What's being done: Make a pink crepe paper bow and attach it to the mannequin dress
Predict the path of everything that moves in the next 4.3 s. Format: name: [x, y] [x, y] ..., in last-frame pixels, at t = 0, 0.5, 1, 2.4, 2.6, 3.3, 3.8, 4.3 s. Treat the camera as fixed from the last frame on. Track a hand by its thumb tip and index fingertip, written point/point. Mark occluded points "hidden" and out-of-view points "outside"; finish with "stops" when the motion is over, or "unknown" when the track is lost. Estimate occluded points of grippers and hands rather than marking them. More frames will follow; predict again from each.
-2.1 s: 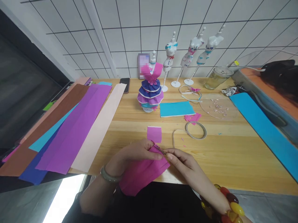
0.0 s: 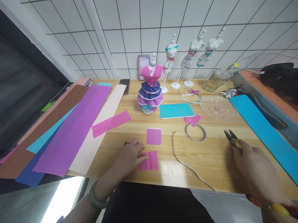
pink crepe paper square: [149, 160] [149, 160] [160, 160] [155, 139] [156, 137] stops
left hand: [148, 157]/[145, 151] [147, 157]/[144, 158] [158, 155]/[153, 156] [153, 138]/[150, 142] [153, 136]/[151, 139] [151, 137]/[149, 134] [150, 138]/[148, 132] [154, 139]/[154, 137]

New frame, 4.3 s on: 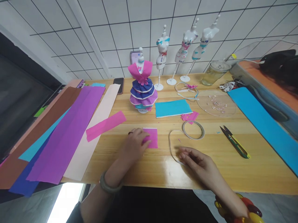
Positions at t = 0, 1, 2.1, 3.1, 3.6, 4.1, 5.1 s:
yellow and black thread snips: [235, 142] [235, 142] [235, 142] [235, 142] [235, 142] [235, 142] [193, 158]
thin white paper strip: [176, 160] [176, 160] [176, 160] [176, 160] [186, 154] [180, 168] [174, 176]
left hand: [149, 140]/[150, 139] [146, 148]/[145, 150] [155, 158]/[153, 138] [155, 157]/[153, 137] [164, 153]/[164, 144] [183, 154]/[182, 156] [179, 155]/[177, 164]
right hand: [182, 155]/[177, 149] [182, 155]/[178, 150] [182, 155]/[178, 150] [192, 155]/[188, 155] [189, 161]/[189, 165] [190, 178]/[186, 183] [197, 161]/[195, 170]

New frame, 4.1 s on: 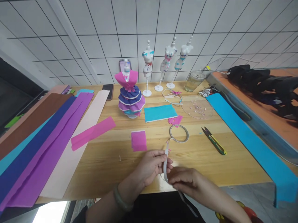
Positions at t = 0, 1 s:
yellow and black thread snips: [214, 141] [179, 159]
thin white paper strip: [166, 170] [162, 178]
left hand: [169, 156]/[169, 158] [167, 158]/[165, 166]
right hand: [176, 179]/[173, 184] [181, 161]/[181, 170]

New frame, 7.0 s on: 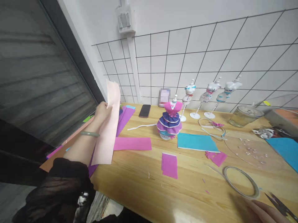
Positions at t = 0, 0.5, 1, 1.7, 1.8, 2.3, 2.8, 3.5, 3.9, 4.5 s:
pink crepe paper square: [170, 166] [170, 166] [170, 166] [170, 166] [170, 166] [170, 166] [170, 166] [169, 151] [175, 153] [181, 169]
purple paper square with white edge: hidden hidden hidden hidden hidden hidden hidden [170, 148] [175, 152] [185, 170]
long pale pink crepe paper sheet: [109, 124] [135, 146] [178, 181] [163, 203] [165, 203] [158, 196] [156, 185] [154, 174] [151, 161] [151, 161]

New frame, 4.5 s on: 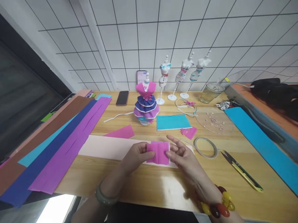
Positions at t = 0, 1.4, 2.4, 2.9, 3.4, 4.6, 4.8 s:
left hand: [158, 153]/[158, 151] [161, 157]/[161, 155] [161, 147]/[162, 144] [161, 147]/[163, 144] [161, 147]/[163, 145] [162, 154]/[162, 155] [163, 156]/[162, 155]

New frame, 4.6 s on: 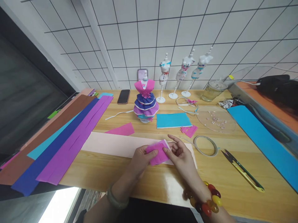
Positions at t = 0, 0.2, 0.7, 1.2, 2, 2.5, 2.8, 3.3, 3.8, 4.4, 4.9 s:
pink crepe paper square: [158, 153] [158, 153] [157, 155] [157, 156] [155, 155] [155, 154] [156, 154] [159, 157] [158, 162] [155, 146] [162, 137]
purple paper square with white edge: [160, 150] [160, 150] [159, 150] [158, 152] [156, 152] [157, 151] [158, 151] [160, 151] [158, 152] [154, 139] [161, 132]
left hand: [159, 151]/[160, 152] [160, 152]/[159, 152] [159, 147]/[158, 150] [159, 147]/[160, 148] [157, 146]/[157, 148] [156, 145]/[158, 148] [157, 145]/[157, 148] [158, 145]/[160, 147] [159, 151]/[159, 151] [156, 137]/[155, 138] [163, 130]/[163, 130]
right hand: [165, 148]/[168, 136] [166, 147]/[168, 136] [163, 151]/[164, 138] [164, 151]/[164, 139] [164, 150]/[161, 146] [161, 152]/[159, 144] [161, 152]/[159, 142] [164, 150]/[164, 139] [162, 152]/[162, 141] [161, 154]/[161, 141] [166, 146]/[161, 142]

